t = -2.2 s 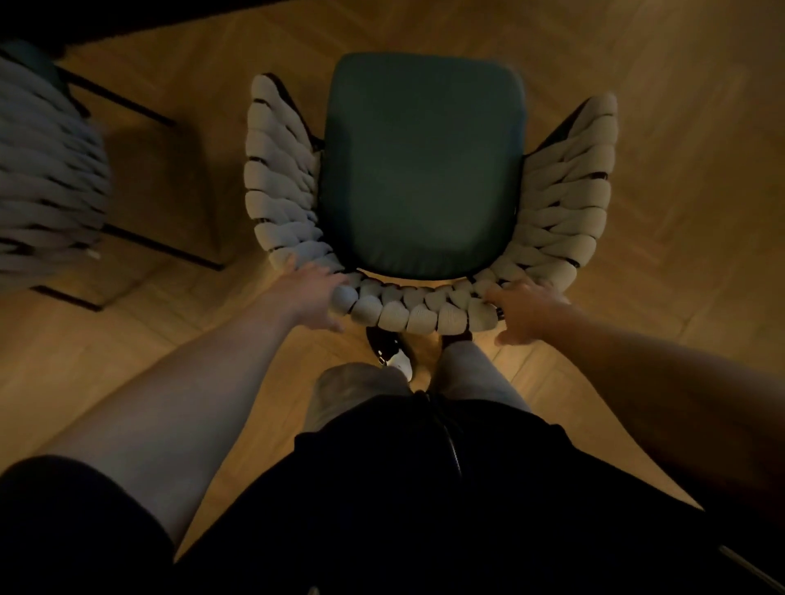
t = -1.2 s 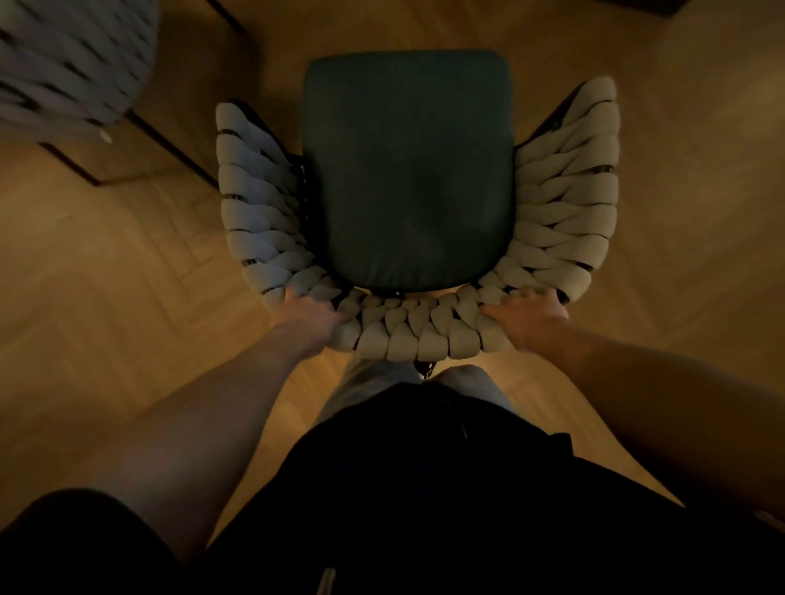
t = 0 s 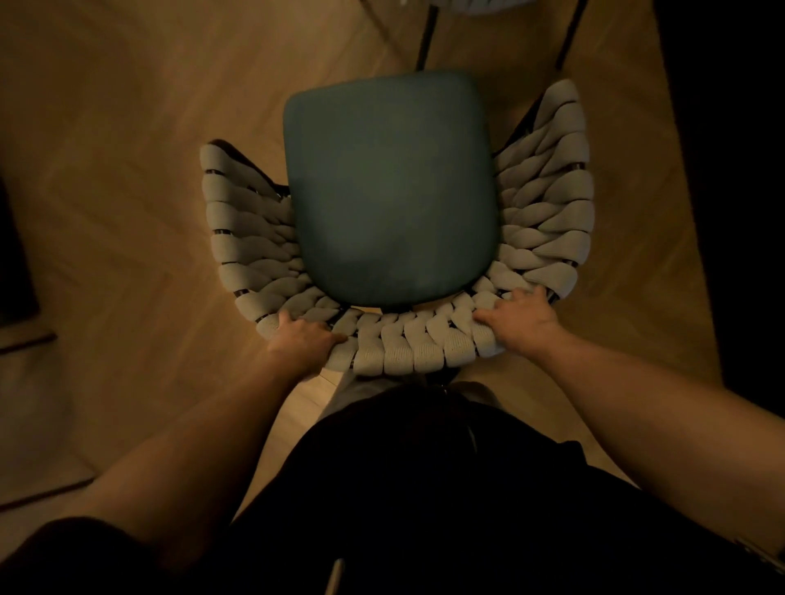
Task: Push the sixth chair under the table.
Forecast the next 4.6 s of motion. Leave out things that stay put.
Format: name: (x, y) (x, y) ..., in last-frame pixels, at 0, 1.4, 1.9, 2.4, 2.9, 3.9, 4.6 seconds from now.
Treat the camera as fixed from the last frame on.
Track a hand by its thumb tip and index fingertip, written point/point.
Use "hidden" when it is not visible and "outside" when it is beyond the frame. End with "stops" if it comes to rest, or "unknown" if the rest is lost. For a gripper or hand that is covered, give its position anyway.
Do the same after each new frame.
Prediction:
woven chair with teal seat: (396, 228) (310, 238) (311, 234) (313, 225) (229, 214) outside outside
left hand: (323, 352)/(347, 333) (411, 348)/(401, 322) (435, 336)/(403, 316) (419, 318)/(411, 342) (344, 298)/(338, 323) (99, 253)/(105, 283) outside/(8, 274)
right hand: (497, 323)/(479, 312) (447, 163)/(415, 182) (439, 143)/(398, 164) (421, 151)/(419, 121) (330, 122)/(328, 93) (44, 85)/(48, 76) outside

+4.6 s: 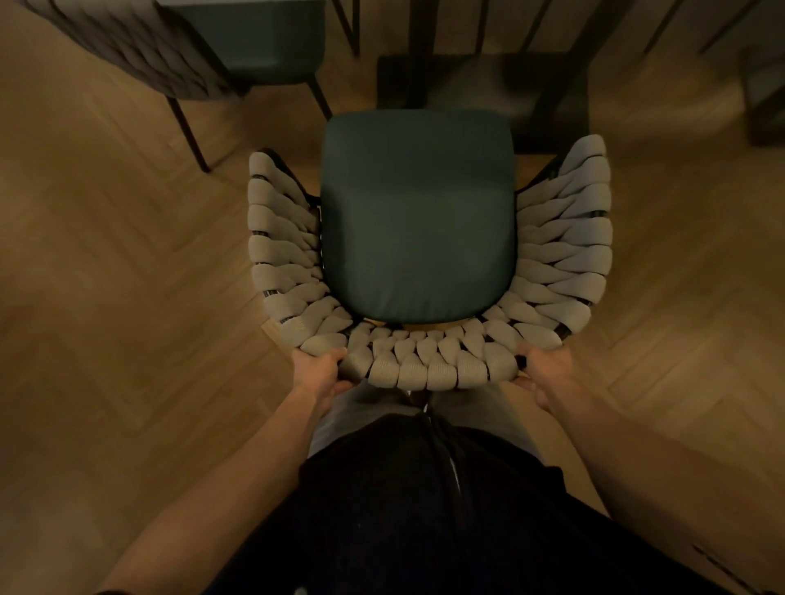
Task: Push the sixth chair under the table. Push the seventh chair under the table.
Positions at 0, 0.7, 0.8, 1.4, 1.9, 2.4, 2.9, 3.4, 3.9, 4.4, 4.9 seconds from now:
woven chair with teal seat: (423, 250) (434, 209) (440, 216) (445, 206) (453, 201) (449, 199) (450, 196) (457, 198) stops
left hand: (345, 353)/(321, 340) (360, 314)/(338, 303) (365, 322)/(342, 311) (372, 311)/(350, 300) (374, 304)/(351, 296) (366, 301)/(345, 291) (368, 299)/(348, 295) (360, 318)/(360, 322) (439, 327)/(438, 331) (537, 416)/(532, 416) (646, 582)/(641, 586)
right hand: (514, 347)/(521, 339) (523, 298)/(532, 299) (532, 313)/(540, 311) (536, 298)/(541, 293) (548, 298)/(547, 293) (540, 300)/(552, 298) (538, 299)/(540, 298) (543, 316)/(539, 323) (565, 403)/(558, 411) (576, 564)/(568, 566) outside

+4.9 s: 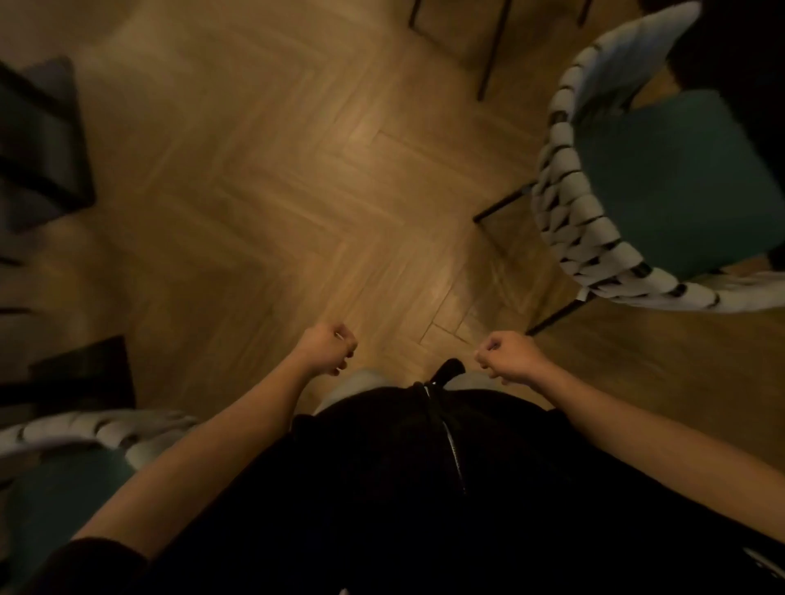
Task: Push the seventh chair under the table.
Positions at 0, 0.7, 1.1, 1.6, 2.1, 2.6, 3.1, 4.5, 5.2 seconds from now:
woven chair with teal seat: (656, 190) (656, 190) (656, 190) (629, 209) (627, 212) (616, 190) (581, 140) (456, 155) (439, 177)
left hand: (349, 340)/(351, 346) (496, 185)/(499, 193) (569, 135)/(559, 136) (548, 128)/(568, 145) (549, 131)/(564, 153) (535, 150)/(548, 167) (533, 147)/(546, 148) (559, 190)/(539, 175) (595, 166)/(565, 163)
right hand: (475, 352)/(479, 361) (594, 272)/(591, 281) (635, 243)/(629, 248) (630, 277)/(627, 258) (619, 263)/(622, 255) (659, 253)/(645, 242) (704, 177)/(667, 173) (626, 56)/(593, 77) (574, 25)/(554, 54)

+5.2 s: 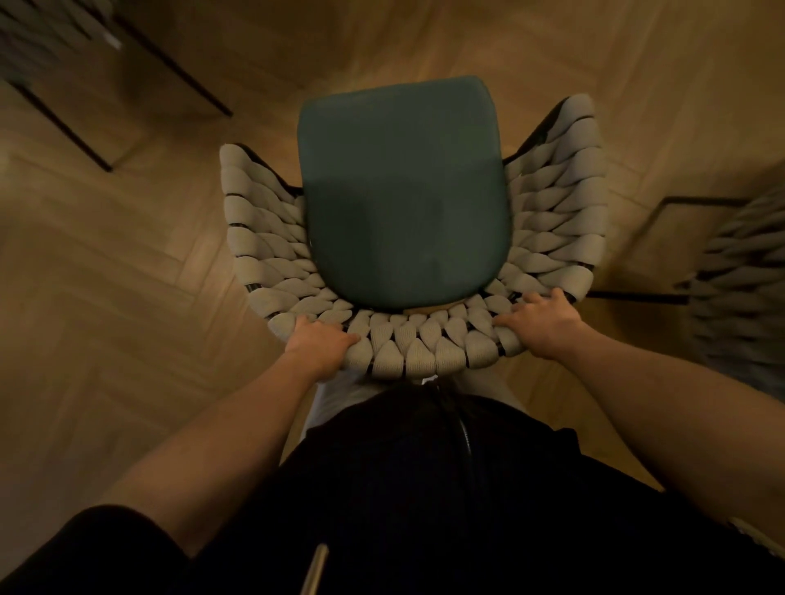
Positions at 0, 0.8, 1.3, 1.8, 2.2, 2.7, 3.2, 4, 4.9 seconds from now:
woven chair with teal seat: (411, 228) (408, 232) (399, 217) (355, 123) (318, 42) outside outside outside outside
left hand: (338, 359)/(357, 333) (347, 365)/(322, 362) (341, 335)/(319, 328) (302, 239)/(281, 241) (267, 156)/(247, 161) (232, 22)/(219, 34) outside outside outside
right hand: (522, 331)/(497, 316) (528, 306)/(566, 293) (511, 287)/(538, 274) (465, 169)/(487, 165) (434, 76)/(449, 72) outside outside outside outside

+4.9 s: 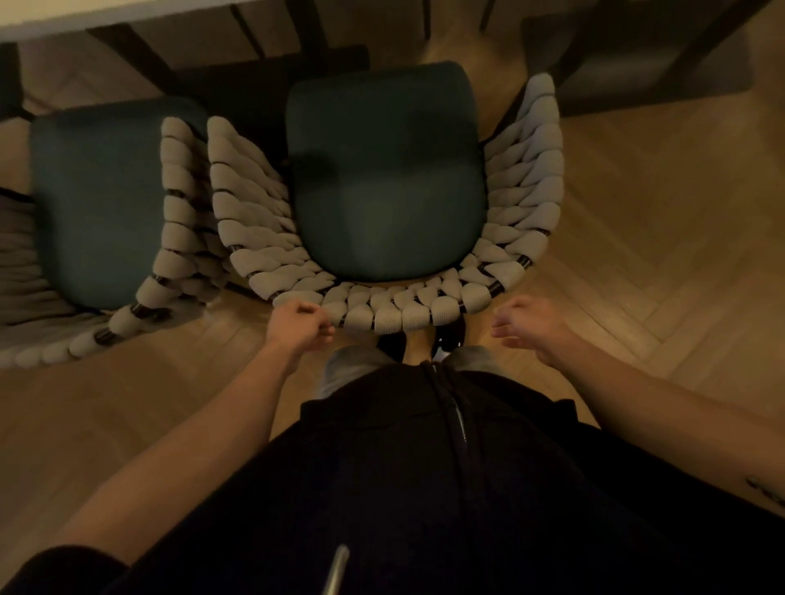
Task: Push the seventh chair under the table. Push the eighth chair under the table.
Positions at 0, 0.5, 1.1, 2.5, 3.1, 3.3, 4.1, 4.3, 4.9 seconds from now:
left hand: (322, 317)/(323, 315) (399, 312)/(405, 311) (559, 405)/(557, 408) outside outside outside outside outside outside
right hand: (496, 314)/(493, 314) (513, 402)/(513, 408) (594, 562)/(585, 561) outside outside outside outside outside outside

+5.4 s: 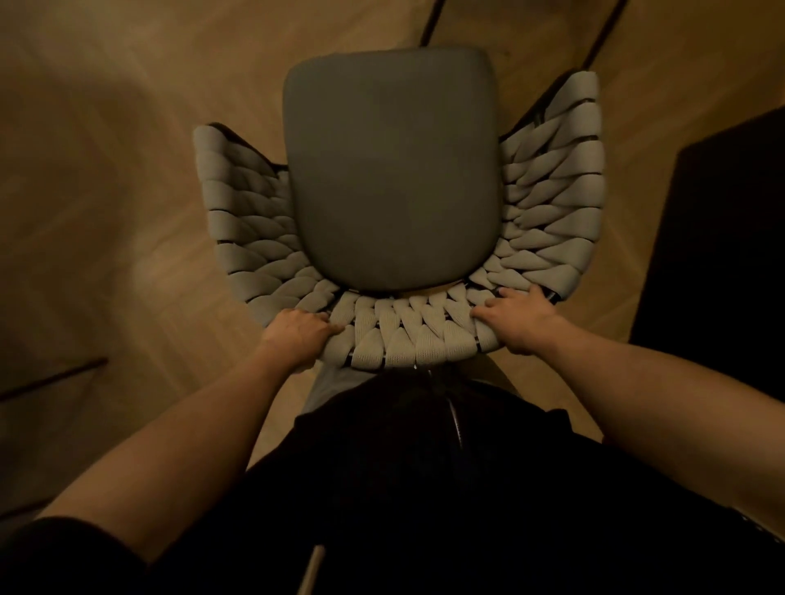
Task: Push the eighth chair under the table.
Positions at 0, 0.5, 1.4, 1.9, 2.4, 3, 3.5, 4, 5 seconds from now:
woven chair with grey seat: (397, 211) (309, 217) (285, 270) (283, 266) (214, 271) (51, 281) outside outside outside
left hand: (314, 338)/(349, 315) (312, 370)/(330, 336) (376, 399)/(340, 367) (373, 374)/(356, 396) (311, 374)/(292, 399) (164, 375)/(150, 396) (15, 344)/(9, 367) outside outside
right hand: (508, 331)/(479, 311) (474, 266)/(435, 259) (437, 212)/(400, 222) (414, 205)/(429, 173) (348, 196)/(358, 167) (189, 194)/(197, 177) (21, 162)/(38, 148) outside outside

